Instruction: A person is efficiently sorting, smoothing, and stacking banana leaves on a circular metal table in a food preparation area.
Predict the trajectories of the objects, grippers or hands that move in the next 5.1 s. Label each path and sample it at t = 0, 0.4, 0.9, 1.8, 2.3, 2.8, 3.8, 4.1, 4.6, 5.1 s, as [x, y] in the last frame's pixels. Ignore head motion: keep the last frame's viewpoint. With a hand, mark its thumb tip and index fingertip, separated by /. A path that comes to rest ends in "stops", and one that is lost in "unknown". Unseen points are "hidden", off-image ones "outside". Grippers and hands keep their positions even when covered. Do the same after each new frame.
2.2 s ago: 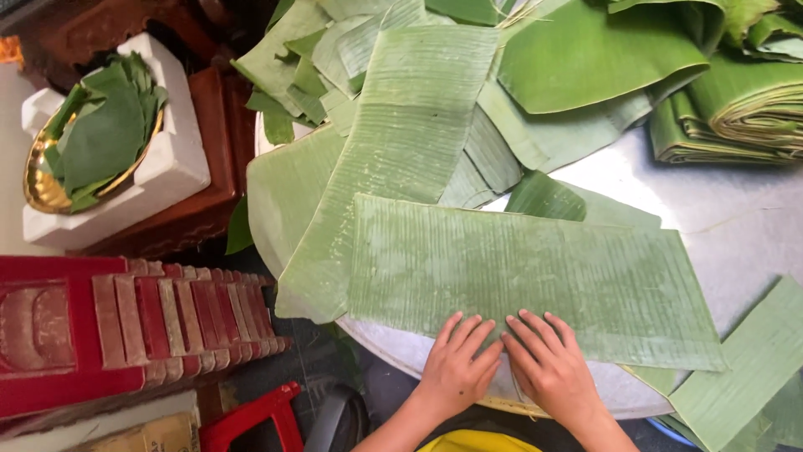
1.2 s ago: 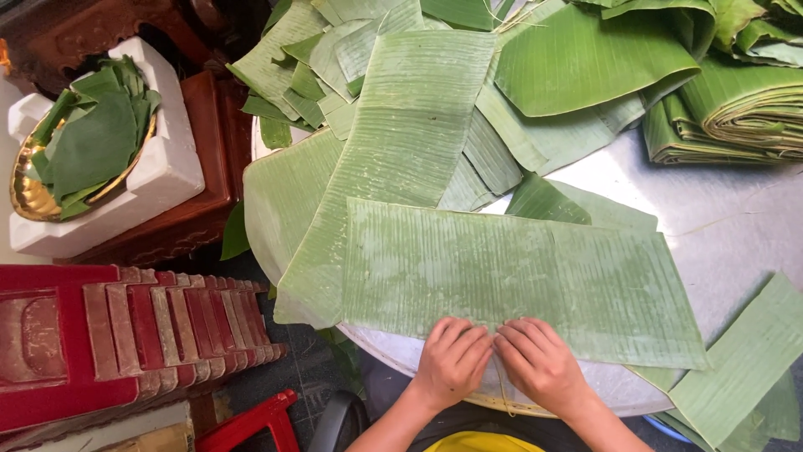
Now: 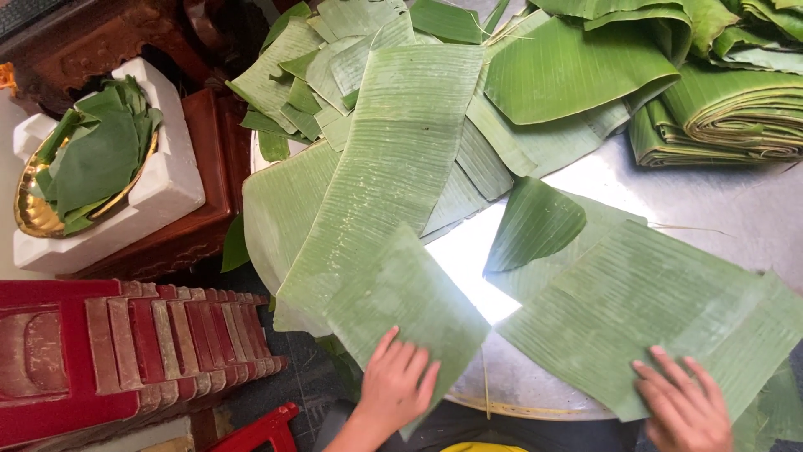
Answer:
rectangular banana leaf sheet: [627, 314] [647, 320] [661, 325] [563, 371] [560, 369] [558, 377] [548, 369] [546, 367] [547, 368] [552, 352]
left hand: [437, 363]/[427, 363] [487, 329]/[461, 282] [465, 308]/[442, 268] [541, 321]/[503, 274] [538, 322]/[499, 274] [540, 321]/[502, 271] [548, 349]/[579, 298] [618, 379]/[635, 333] [614, 376]/[617, 328] [498, 303]/[492, 288]
right hand: [667, 402]/[637, 383] [526, 369]/[516, 340] [529, 334]/[525, 339] [500, 265]/[497, 258] [505, 258]/[506, 264] [540, 243]/[536, 247] [755, 302]/[751, 297] [659, 380]/[657, 380] [747, 285]/[777, 252] [570, 353]/[596, 302]

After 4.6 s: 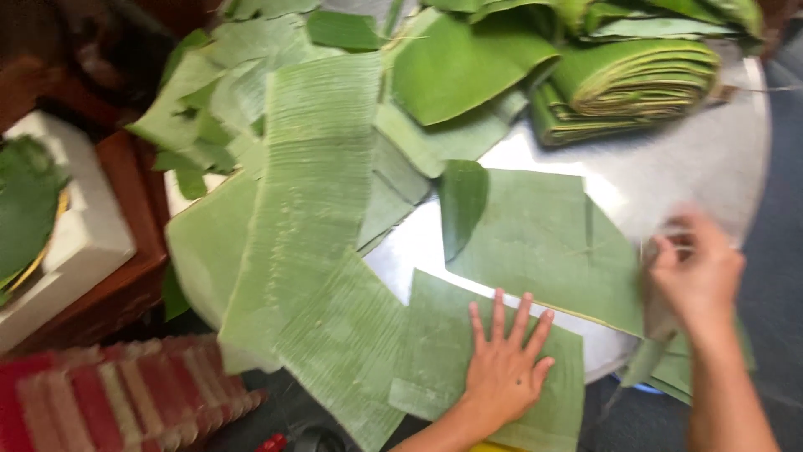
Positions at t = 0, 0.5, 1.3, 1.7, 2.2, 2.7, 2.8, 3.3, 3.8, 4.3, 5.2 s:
rectangular banana leaf sheet: [492, 362] [495, 345] [434, 281] [550, 393] [716, 397] [687, 336] [687, 336] [687, 336] [687, 336] hidden hidden
torn half of banana leaf sheet: [345, 345] [345, 345] [448, 352] [535, 357] [740, 385] hidden hidden hidden hidden hidden hidden
banana leaf with curled dark corner: [540, 241] [540, 241] [540, 241] [540, 241] [537, 253] [521, 232] [524, 235] [526, 240] [497, 276] [421, 309] [521, 294]
wide banana leaf strip: [645, 360] [645, 360] [645, 360] [645, 360] [645, 360] [614, 367] [618, 374] [704, 433] outside [425, 83] [366, 65]
left hand: [551, 358]/[548, 311] [432, 309]/[424, 295] unknown
right hand: [656, 248]/[675, 213] [514, 341]/[530, 287] [469, 330]/[441, 325] [593, 395]/[566, 335] [788, 395]/[789, 372] [592, 378]/[583, 356] [598, 384]/[587, 371] [680, 407]/[682, 427] outside [455, 61]/[451, 65] [572, 256]/[583, 224]

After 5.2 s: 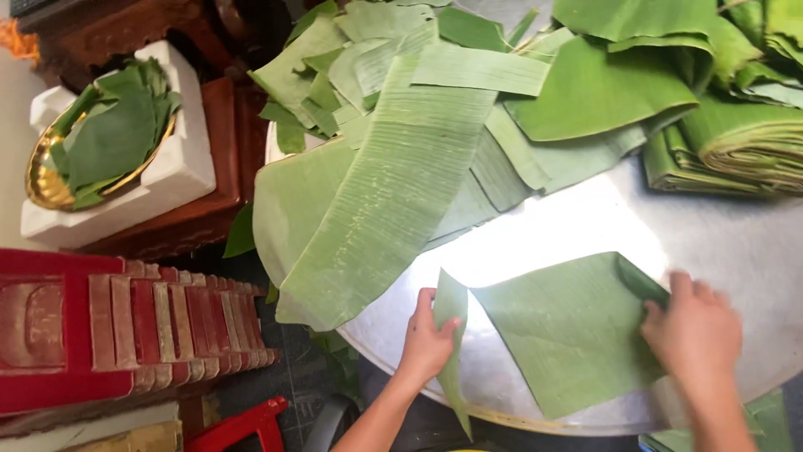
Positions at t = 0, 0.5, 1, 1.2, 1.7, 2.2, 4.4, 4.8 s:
banana leaf with curled dark corner: [571, 329] [605, 331] [625, 324] [623, 323] [617, 316] [618, 324] hidden hidden
narrow banana leaf strip: [452, 339] [418, 354] [511, 410] [513, 382] [508, 352] [517, 329] [508, 310] [436, 311]
left hand: [455, 315]/[444, 305] [458, 326]/[460, 314] [502, 362]/[489, 370] [481, 329]/[467, 348] [459, 285]/[454, 295] [502, 296]/[500, 300] [456, 316]/[462, 290] [452, 303]/[459, 292]
right hand: [642, 305]/[664, 276] [502, 333]/[504, 294] [531, 320]/[564, 284] [532, 321]/[565, 285] [568, 284]/[595, 246] [560, 277]/[597, 247] unknown

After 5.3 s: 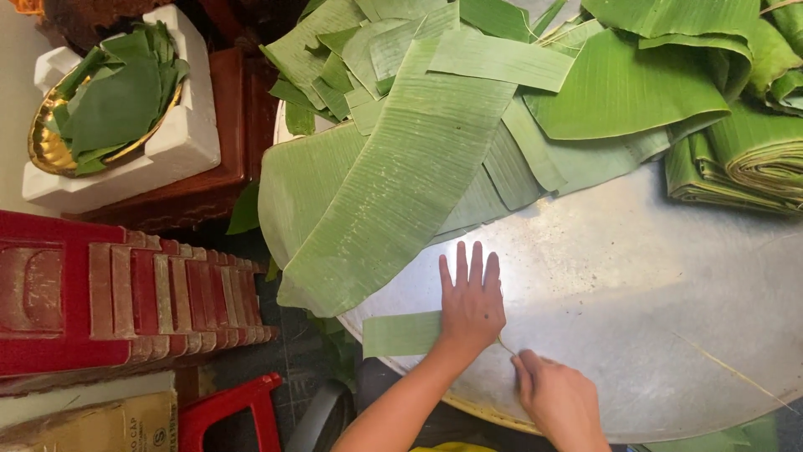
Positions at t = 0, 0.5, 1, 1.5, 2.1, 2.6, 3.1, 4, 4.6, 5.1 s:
long tapered banana leaf: [401, 176] [401, 176] [401, 176] [443, 204] [473, 317] [433, 263] [408, 248] [452, 288] [550, 323] [550, 306]
narrow banana leaf strip: [414, 334] [417, 340] [443, 210] [395, 98] stops
thin pale leaf rib: [507, 349] [736, 295] [746, 320] stops
left hand: [499, 283]/[493, 253] [494, 326]/[483, 289] [406, 162]/[401, 161] [413, 138]/[414, 142] [533, 289]/[524, 270] [443, 206]/[469, 166] [478, 333]/[463, 288] [515, 330]/[493, 287] [523, 329]/[531, 286] [541, 349]/[538, 285]
right hand: [517, 363]/[528, 378] [721, 310]/[736, 319] [647, 295]/[660, 278] [646, 293]/[659, 279] [589, 326]/[587, 321] [533, 313]/[541, 320] [512, 398]/[521, 393] [527, 371]/[554, 344] [697, 325]/[728, 308] [757, 425]/[709, 386]

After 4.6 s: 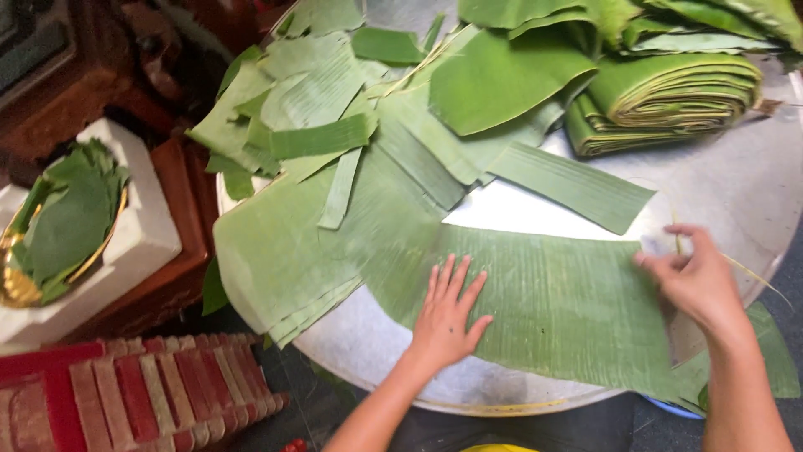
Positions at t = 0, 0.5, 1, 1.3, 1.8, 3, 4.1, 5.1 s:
long tapered banana leaf: [514, 301] [509, 285] [490, 288] [485, 292] [484, 295] [514, 303] [433, 334] [418, 310]
square banana leaf piece: hidden hidden hidden hidden hidden hidden [639, 288] [599, 322]
left hand: [489, 315]/[483, 273] [509, 329]/[487, 270] [511, 343]/[488, 274] [510, 342]/[488, 274] [505, 343]/[484, 276] [511, 400]/[500, 320] [505, 332]/[511, 338] [481, 316]/[488, 316]
right hand: [638, 261]/[661, 237] [703, 336]/[660, 314] [511, 350]/[514, 382] [513, 354]/[524, 363] [507, 352]/[517, 338] [592, 338]/[596, 380] [564, 272]/[579, 234] [610, 270]/[622, 232]

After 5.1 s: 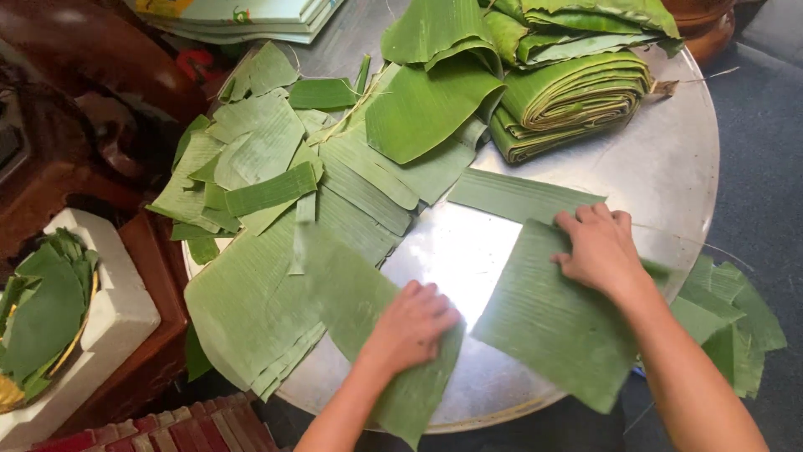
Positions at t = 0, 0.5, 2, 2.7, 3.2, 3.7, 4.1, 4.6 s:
long tapered banana leaf: [383, 333] [419, 319] [399, 343] [428, 333] hidden hidden hidden hidden
square banana leaf piece: [561, 311] [788, 342] hidden hidden hidden hidden hidden hidden
large glossy folded banana leaf: [429, 109] [429, 109] [429, 109] [429, 109] [429, 109] [429, 109] [429, 109] outside
left hand: [443, 328]/[450, 327] [454, 341]/[438, 307] [440, 337]/[425, 299] [395, 347]/[370, 324] [375, 300]/[367, 284] [378, 270]/[368, 262] stops
right hand: [560, 260]/[563, 223] outside [636, 285]/[646, 291] [449, 327]/[463, 305] unknown

